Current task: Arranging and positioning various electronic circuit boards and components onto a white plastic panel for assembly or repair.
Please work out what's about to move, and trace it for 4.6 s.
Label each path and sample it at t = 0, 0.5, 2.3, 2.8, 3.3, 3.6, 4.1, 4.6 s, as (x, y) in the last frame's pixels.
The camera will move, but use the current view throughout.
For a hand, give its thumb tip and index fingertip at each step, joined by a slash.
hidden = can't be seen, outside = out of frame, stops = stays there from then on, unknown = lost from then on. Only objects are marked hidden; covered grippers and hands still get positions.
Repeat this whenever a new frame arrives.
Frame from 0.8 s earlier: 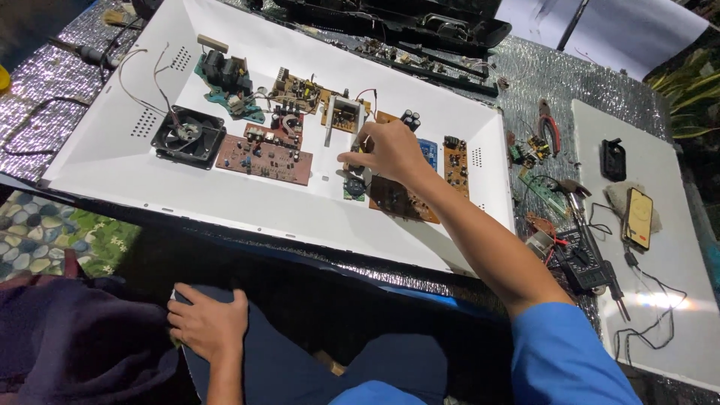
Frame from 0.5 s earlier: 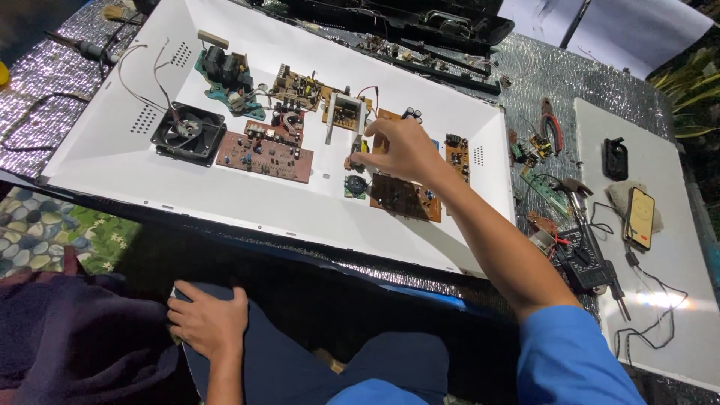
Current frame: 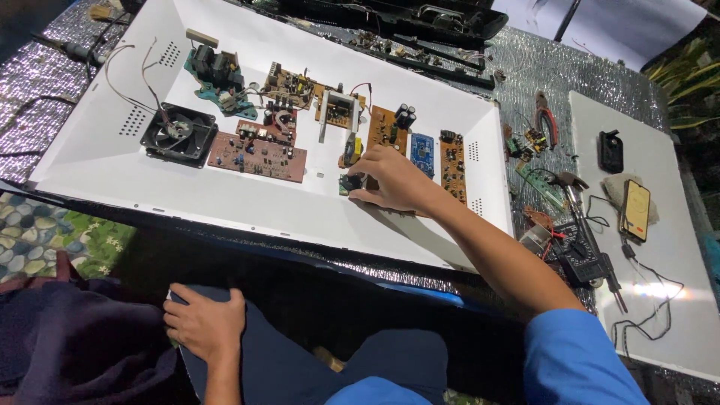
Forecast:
narrow green circuit board with brown reverse: hidden hidden (510, 142) (510, 142) (510, 139) (517, 137) (427, 136) (332, 176)
right hand: (351, 197)/(350, 177) (354, 166)/(355, 152) (560, 156)/(562, 135) (541, 166)/(543, 151) (504, 155)/(502, 156) (526, 151)/(524, 146) (454, 153)/(444, 147) (337, 195)/(330, 184)

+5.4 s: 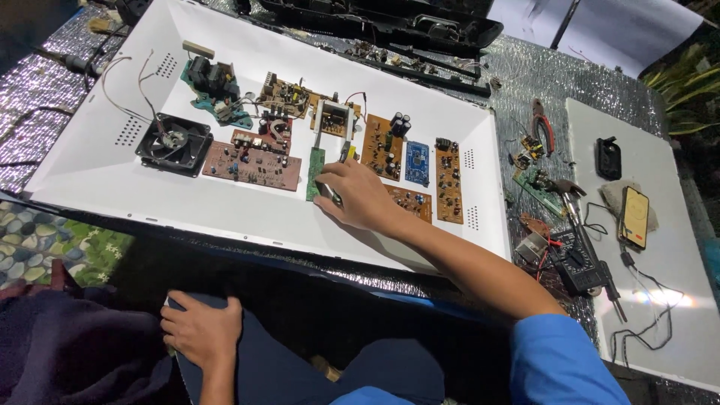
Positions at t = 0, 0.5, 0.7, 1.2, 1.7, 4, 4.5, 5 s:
narrow green circuit board with brown reverse: (315, 174) (308, 173) (310, 175) (312, 176) (311, 176) (549, 169) (541, 204) (528, 205)
right hand: (314, 200)/(316, 180) (308, 198)/(310, 178) (310, 200)/(313, 182) (346, 171)/(346, 161) (318, 199)/(312, 171) (528, 184)/(549, 156) (541, 217)/(547, 202) (548, 215)/(552, 196)

